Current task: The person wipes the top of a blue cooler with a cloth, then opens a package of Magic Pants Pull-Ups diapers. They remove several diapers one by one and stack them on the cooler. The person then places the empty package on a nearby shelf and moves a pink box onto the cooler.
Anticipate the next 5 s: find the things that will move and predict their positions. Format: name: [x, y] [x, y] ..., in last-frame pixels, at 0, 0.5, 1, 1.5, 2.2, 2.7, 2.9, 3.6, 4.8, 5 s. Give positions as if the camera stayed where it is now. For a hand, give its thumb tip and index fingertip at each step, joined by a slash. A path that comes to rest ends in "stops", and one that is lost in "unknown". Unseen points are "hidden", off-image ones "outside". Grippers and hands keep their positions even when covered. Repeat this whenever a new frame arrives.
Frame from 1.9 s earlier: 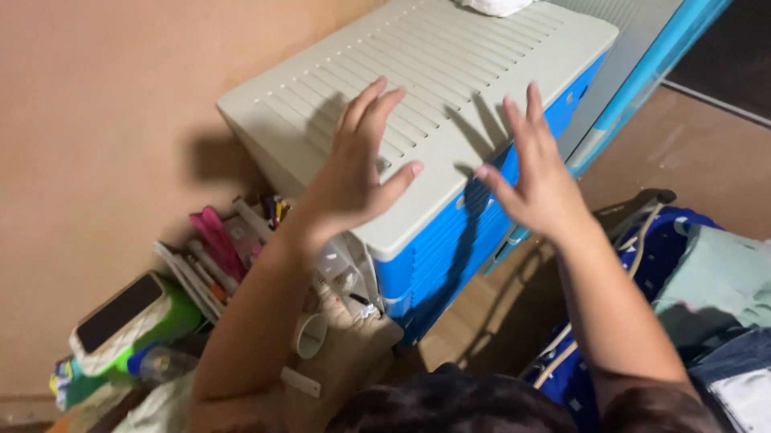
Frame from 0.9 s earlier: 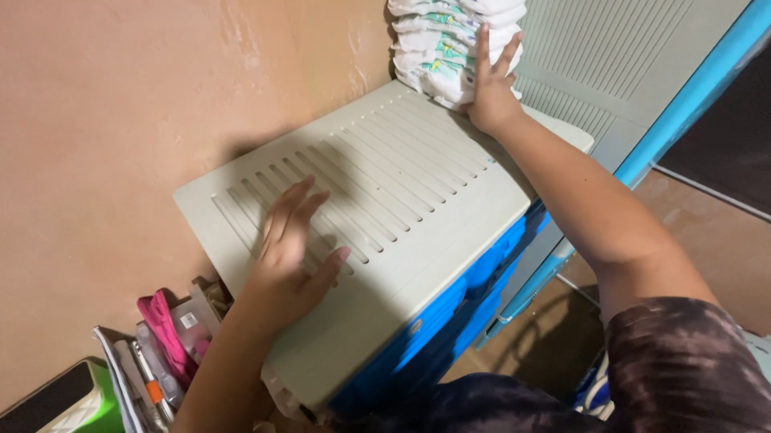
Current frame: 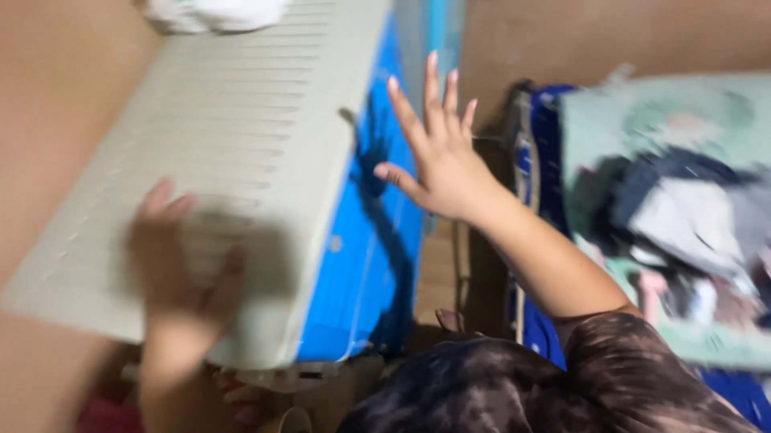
white paper bundle: hidden outside outside outside outside outside outside outside [498, 248] [414, 172]
left hand: [239, 251]/[188, 203] [366, 300]/[318, 246] [678, 345]/[670, 294] outside outside outside outside outside outside outside
right hand: [374, 169]/[391, 85] [549, 249]/[600, 182] outside outside outside outside outside outside [556, 280]/[551, 245] [474, 197]/[460, 159]

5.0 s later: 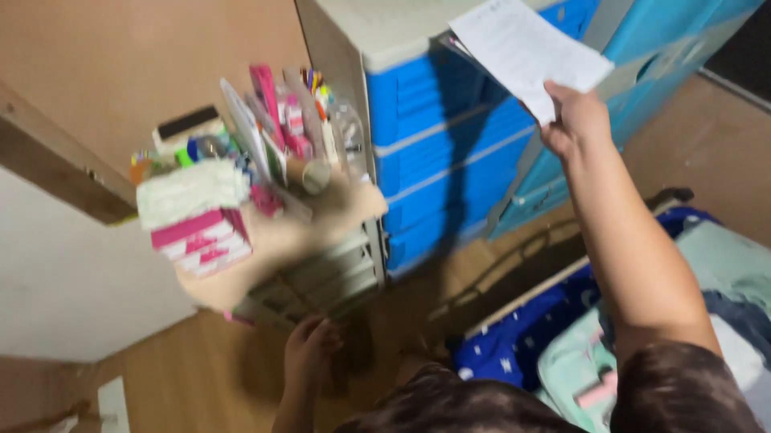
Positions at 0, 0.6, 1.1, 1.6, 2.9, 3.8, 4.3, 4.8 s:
white paper bundle: [528, 55] outside outside outside hidden hidden hidden hidden
left hand: [328, 321]/[328, 319] [324, 124]/[323, 129] outside outside [634, 352]/[690, 330] outside outside outside
right hand: [547, 85]/[562, 67] outside outside outside [673, 424]/[756, 430] outside outside outside

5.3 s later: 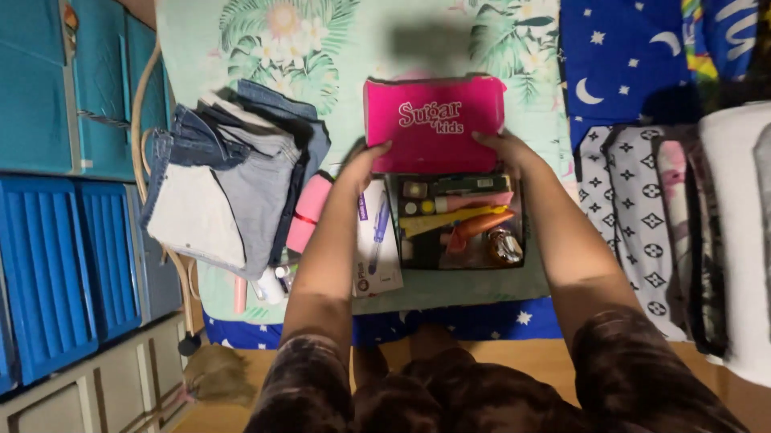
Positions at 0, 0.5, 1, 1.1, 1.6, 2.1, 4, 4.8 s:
pink Sugar Kids shoebox: [434, 124] [440, 112] [347, 191] [308, 243] outside outside hidden hidden
left hand: [393, 135]/[373, 136] [394, 129]/[379, 125] [282, 247]/[276, 223] [239, 316]/[235, 288] outside outside outside outside
right hand: [460, 130]/[480, 125] [480, 115]/[492, 110] [410, 206]/[417, 219] [372, 247]/[376, 251] outside/[145, 424] outside outside outside

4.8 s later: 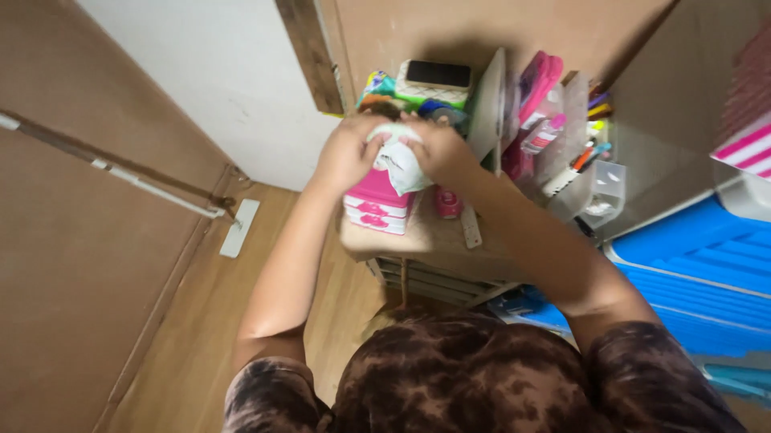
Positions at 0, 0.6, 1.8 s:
pink Sugar Kids shoebox: [744, 108] [744, 108] outside
pale green cloth: [399, 156] [558, 194] outside
left hand: [387, 136]/[393, 121] [586, 144]/[607, 109] outside
right hand: [401, 141]/[397, 122] [602, 188]/[600, 179] outside

